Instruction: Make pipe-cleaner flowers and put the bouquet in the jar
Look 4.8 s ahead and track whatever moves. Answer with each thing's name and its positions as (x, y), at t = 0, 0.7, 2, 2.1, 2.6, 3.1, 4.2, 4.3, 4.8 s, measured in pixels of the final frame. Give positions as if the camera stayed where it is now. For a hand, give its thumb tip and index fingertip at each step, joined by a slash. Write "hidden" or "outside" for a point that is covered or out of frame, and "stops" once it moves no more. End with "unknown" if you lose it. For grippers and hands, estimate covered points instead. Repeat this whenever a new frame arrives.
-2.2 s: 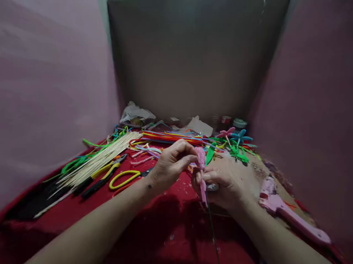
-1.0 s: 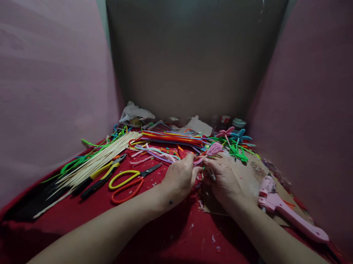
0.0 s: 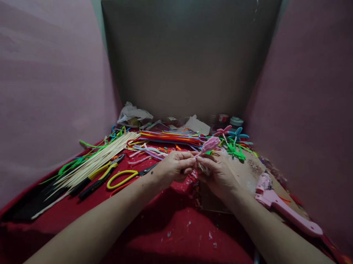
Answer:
left hand: (199, 160)/(194, 168) (196, 166)/(195, 170) (193, 165)/(191, 172) (194, 162)/(190, 172) (196, 160)/(196, 169) (193, 165)/(191, 170) (194, 165)/(192, 172) (194, 163)/(191, 171) (194, 158)/(194, 166)

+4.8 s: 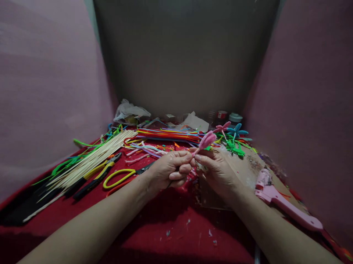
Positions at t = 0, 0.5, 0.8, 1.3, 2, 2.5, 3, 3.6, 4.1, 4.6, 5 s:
left hand: (193, 155)/(193, 163) (194, 161)/(192, 167) (195, 156)/(189, 165) (194, 159)/(195, 167) (198, 162)/(198, 162) (194, 159)/(194, 166) (195, 157)/(192, 163) (194, 160)/(195, 167) (198, 162)/(194, 168) (195, 160)/(190, 171) (194, 157)/(193, 164)

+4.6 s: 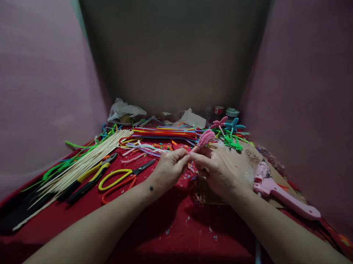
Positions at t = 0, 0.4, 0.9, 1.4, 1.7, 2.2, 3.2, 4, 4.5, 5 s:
pink pipe-cleaner flower on a stem: (201, 143) (200, 140) (200, 141) (200, 139) (195, 144) (193, 142) (188, 150) (192, 148) stops
scissors with yellow and red handles: (125, 178) (125, 178) (125, 178) (125, 178) (125, 178) (125, 178) (125, 178) (126, 178) (147, 161) (167, 156)
left hand: (192, 156)/(187, 168) (191, 153)/(190, 161) (191, 156)/(192, 164) (190, 153)/(191, 165) (194, 164)/(194, 170) (189, 131)/(186, 130) (185, 131)/(176, 141) (114, 188)/(117, 188) (138, 177)/(142, 177) (155, 168)/(161, 169)
right hand: (191, 155)/(194, 155) (194, 155)/(194, 152) (193, 157)/(192, 157) (194, 151)/(194, 154) (191, 155)/(189, 157) (187, 163)/(186, 165) (188, 173)/(192, 177) (188, 164)/(189, 167) stops

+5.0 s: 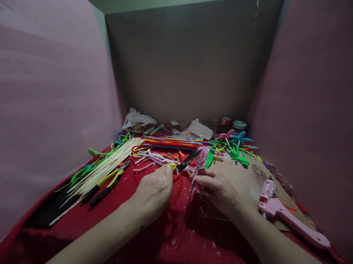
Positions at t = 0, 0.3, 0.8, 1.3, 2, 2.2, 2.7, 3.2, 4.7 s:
pink pipe-cleaner flower on a stem: (199, 164) (199, 165) (199, 166) (199, 165) (201, 165) (201, 166) (201, 167) (198, 165) (206, 158)
scissors with yellow and red handles: (176, 170) (177, 170) (176, 172) (178, 174) (174, 173) (176, 174) (177, 176) (146, 177) (137, 188)
left hand: (166, 180)/(170, 181) (164, 180)/(169, 180) (164, 181)/(169, 183) (169, 187)/(172, 188) (165, 186)/(170, 187) (169, 185)/(173, 187) (171, 186)/(173, 186) (139, 181)/(140, 186) (194, 171)/(195, 176)
right hand: (195, 180)/(197, 181) (195, 181)/(195, 183) (194, 183)/(197, 186) (195, 186)/(196, 187) (200, 184)/(195, 183) (199, 185)/(194, 185) (198, 187)/(195, 187) (197, 183)/(194, 184) (199, 170)/(196, 171)

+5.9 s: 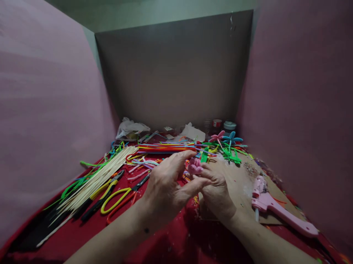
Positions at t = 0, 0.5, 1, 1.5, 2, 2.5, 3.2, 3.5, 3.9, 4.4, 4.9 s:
pink pipe-cleaner flower on a stem: (195, 168) (190, 168) (191, 168) (191, 170) (191, 170) (190, 168) (193, 170) (195, 172) (198, 171) (203, 175) (201, 185)
left hand: (203, 179)/(196, 156) (195, 172)/(195, 164) (191, 168)/(197, 165) (189, 171)/(194, 168) (190, 172)/(197, 168) (196, 174)/(196, 167) (191, 173)/(198, 172) (189, 173)/(197, 176) (191, 168)/(197, 151) (192, 177)/(199, 174) (198, 184)/(207, 186)
right hand: (191, 177)/(187, 172) (190, 176)/(185, 178) (190, 176)/(184, 174) (190, 177)/(183, 176) (190, 178)/(183, 179) (189, 178)/(184, 181) (189, 178)/(184, 182) (189, 179)/(184, 185) (190, 176)/(183, 179) (190, 179)/(187, 183) (186, 186)/(187, 195)

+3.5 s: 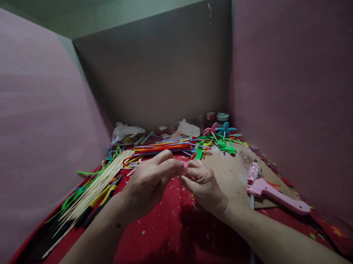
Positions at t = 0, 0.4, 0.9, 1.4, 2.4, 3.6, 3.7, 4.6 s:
pink pipe-cleaner flower on a stem: (184, 168) (185, 167) (190, 170) (189, 180) (188, 177) (195, 151) (196, 151) (189, 152)
left hand: (175, 171)/(184, 172) (175, 165)/(180, 148) (177, 174)/(183, 170) (182, 180)/(193, 180) (181, 178)/(192, 178) (181, 166)/(181, 156) (184, 169)/(183, 159) (182, 166)/(181, 173)
right hand: (180, 175)/(176, 182) (181, 173)/(174, 177) (180, 175)/(177, 180) (177, 183)/(178, 192) (179, 181)/(180, 191) (186, 163)/(184, 163) (187, 162)/(185, 161) (184, 165)/(182, 168)

